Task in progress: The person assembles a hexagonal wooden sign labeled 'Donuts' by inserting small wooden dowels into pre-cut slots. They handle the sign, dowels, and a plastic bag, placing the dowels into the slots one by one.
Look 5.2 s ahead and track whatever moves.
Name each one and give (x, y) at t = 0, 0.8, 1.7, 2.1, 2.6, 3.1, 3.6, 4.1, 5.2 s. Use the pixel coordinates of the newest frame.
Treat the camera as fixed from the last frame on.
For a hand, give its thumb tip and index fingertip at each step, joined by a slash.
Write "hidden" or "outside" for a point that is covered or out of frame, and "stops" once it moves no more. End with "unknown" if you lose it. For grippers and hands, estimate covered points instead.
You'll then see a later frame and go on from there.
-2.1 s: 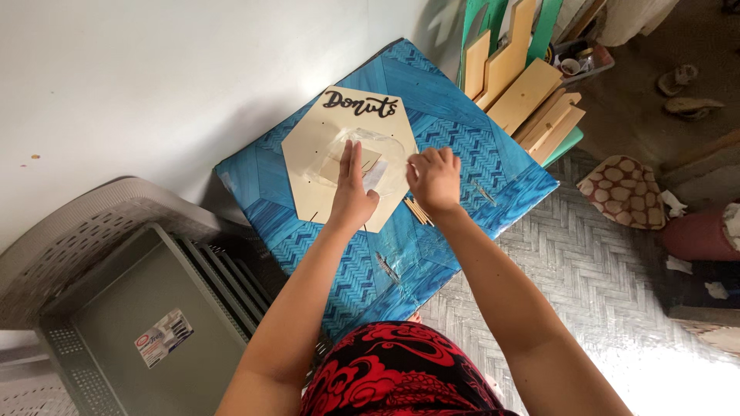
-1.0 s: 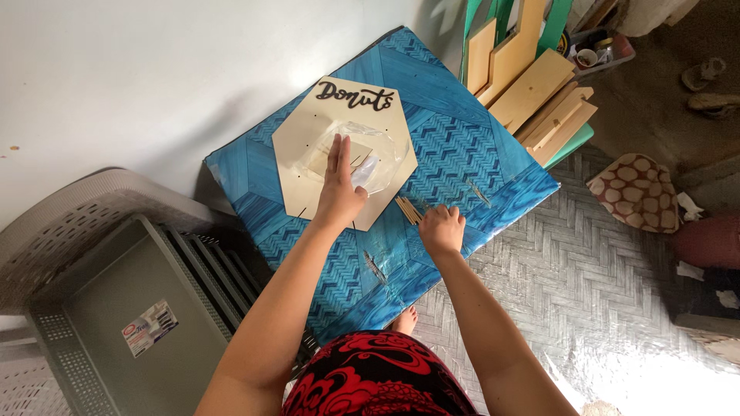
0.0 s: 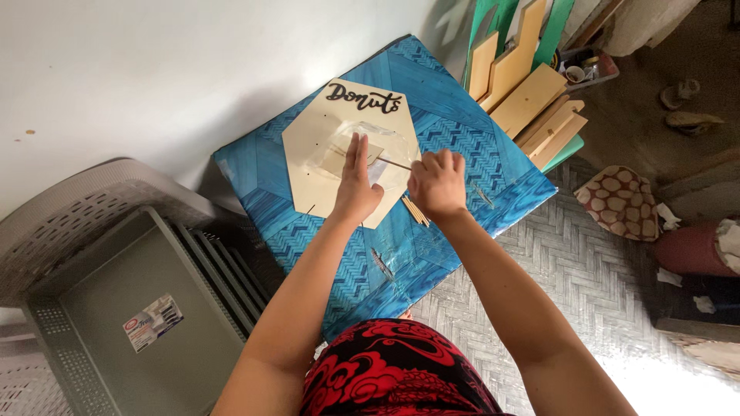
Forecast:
thin wooden dowel: hidden hidden (418, 206) (423, 203) (420, 165) (380, 160) (382, 167) (377, 160) hidden
right hand: (414, 172)/(417, 171) (422, 167)/(424, 165) (431, 216)/(434, 219) (435, 213)/(438, 215) (436, 178)/(438, 176) (390, 166)/(393, 164) (394, 174)/(399, 172) (388, 165)/(393, 162) (426, 227)/(431, 227)

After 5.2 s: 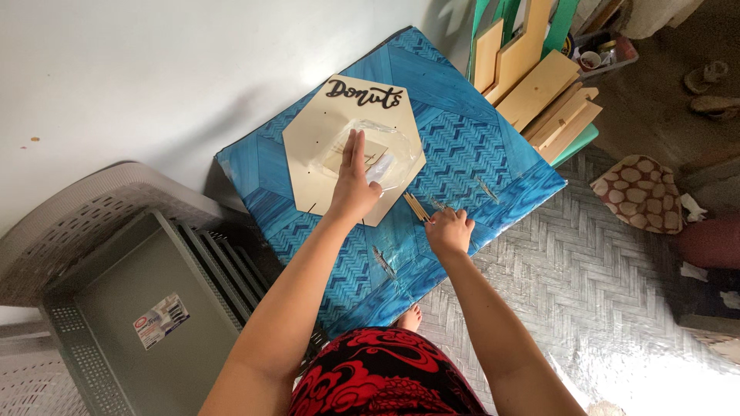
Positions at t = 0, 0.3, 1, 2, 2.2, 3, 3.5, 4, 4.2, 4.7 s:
thin wooden dowel: (419, 206) (417, 206) (406, 163) hidden hidden hidden hidden hidden hidden hidden
thin wooden dowel: hidden hidden hidden (419, 203) (419, 203) (424, 199) (413, 160) (385, 161) hidden hidden
right hand: (428, 224)/(434, 224) (431, 222)/(435, 224) (422, 177)/(427, 177) (429, 179)/(432, 179) (430, 206)/(432, 204) (437, 211)/(440, 213) (426, 178)/(429, 176) (395, 165)/(398, 160) (402, 163)/(404, 160) (433, 198)/(435, 198)

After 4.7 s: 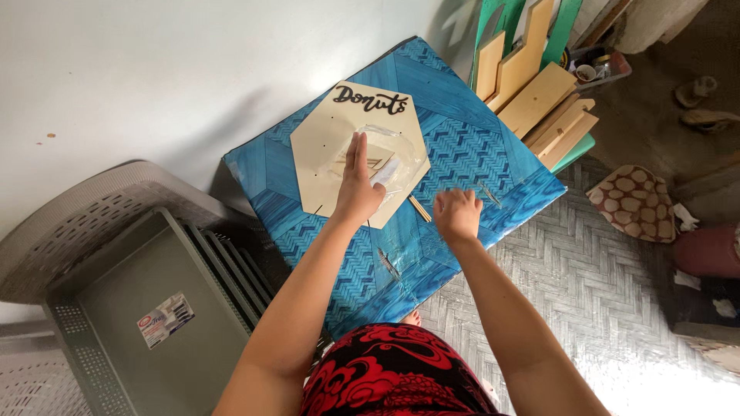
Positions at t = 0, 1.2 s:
right hand: (437, 200)/(439, 200) (442, 211)/(446, 214)

